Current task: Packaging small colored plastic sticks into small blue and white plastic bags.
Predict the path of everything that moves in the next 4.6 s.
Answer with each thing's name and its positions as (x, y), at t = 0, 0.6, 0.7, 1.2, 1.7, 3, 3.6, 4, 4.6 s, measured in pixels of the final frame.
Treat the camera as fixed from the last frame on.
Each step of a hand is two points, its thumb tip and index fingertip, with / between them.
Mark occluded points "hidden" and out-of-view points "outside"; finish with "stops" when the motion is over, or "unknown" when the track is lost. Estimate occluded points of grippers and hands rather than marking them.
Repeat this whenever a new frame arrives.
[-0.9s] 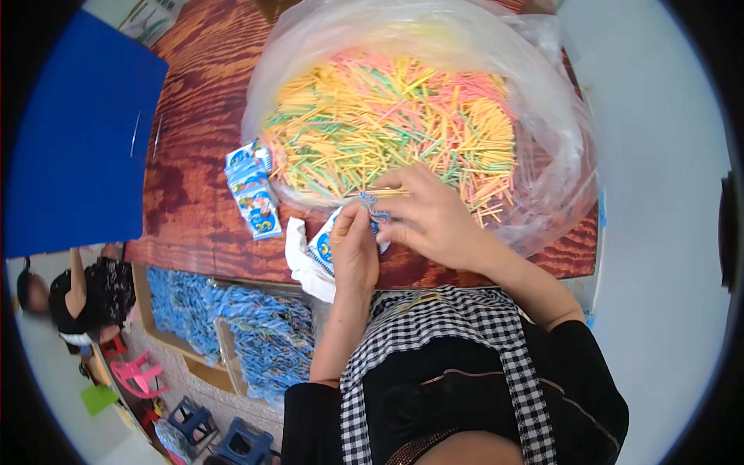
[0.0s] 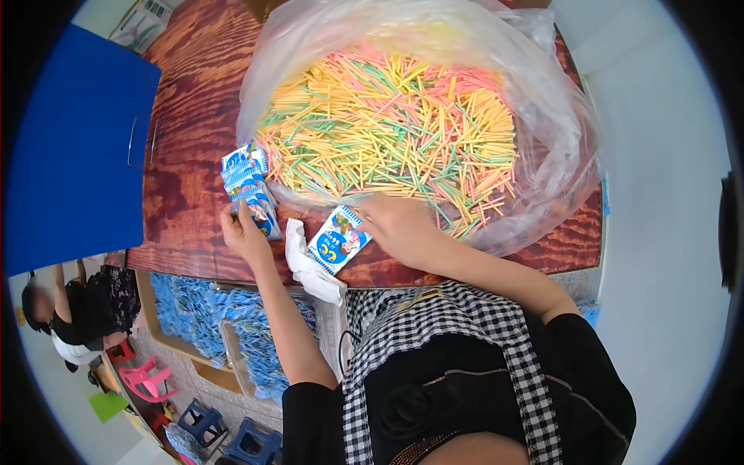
small blue and white plastic bag: (338, 239) (345, 231) (345, 233) (368, 226) (409, 218) (434, 156) (415, 171) (389, 176) (353, 208)
bunch of colored plastic sticks: hidden hidden hidden hidden (499, 141) (435, 195) (421, 199) (427, 160) (420, 180)
left hand: (239, 206)/(239, 207) (327, 224)/(309, 203) (326, 224)/(306, 202) (347, 227)/(345, 230) (383, 220)/(382, 225) (410, 151)/(422, 150) (383, 164)/(394, 163) (379, 185)/(393, 185) (342, 213)/(354, 212)
right hand: (361, 229)/(366, 217) (354, 226)/(360, 217) (354, 226)/(357, 217) (381, 207)/(389, 209) (502, 163)/(500, 143) (415, 189)/(410, 188) (407, 179)/(402, 186) (414, 164)/(408, 159) (406, 187)/(400, 188)

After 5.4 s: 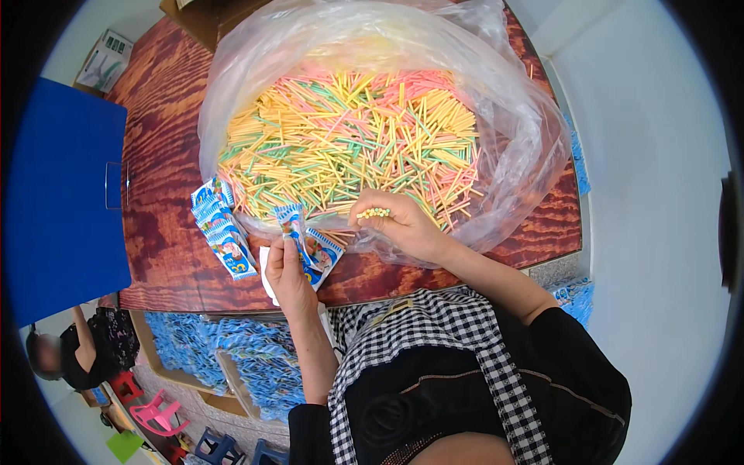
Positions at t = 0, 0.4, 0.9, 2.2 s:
small blue and white plastic bag: (295, 236) (296, 237) (325, 253) (341, 236)
bunch of colored plastic sticks: (373, 214) (370, 221) (372, 214) (347, 209)
left hand: (285, 242)/(295, 236) (287, 244)/(294, 236) (313, 255)/(313, 248) (327, 239)/(328, 232)
right hand: (359, 223)/(354, 223) (355, 228)/(351, 229) (365, 225)/(358, 215) (350, 220)/(345, 209)

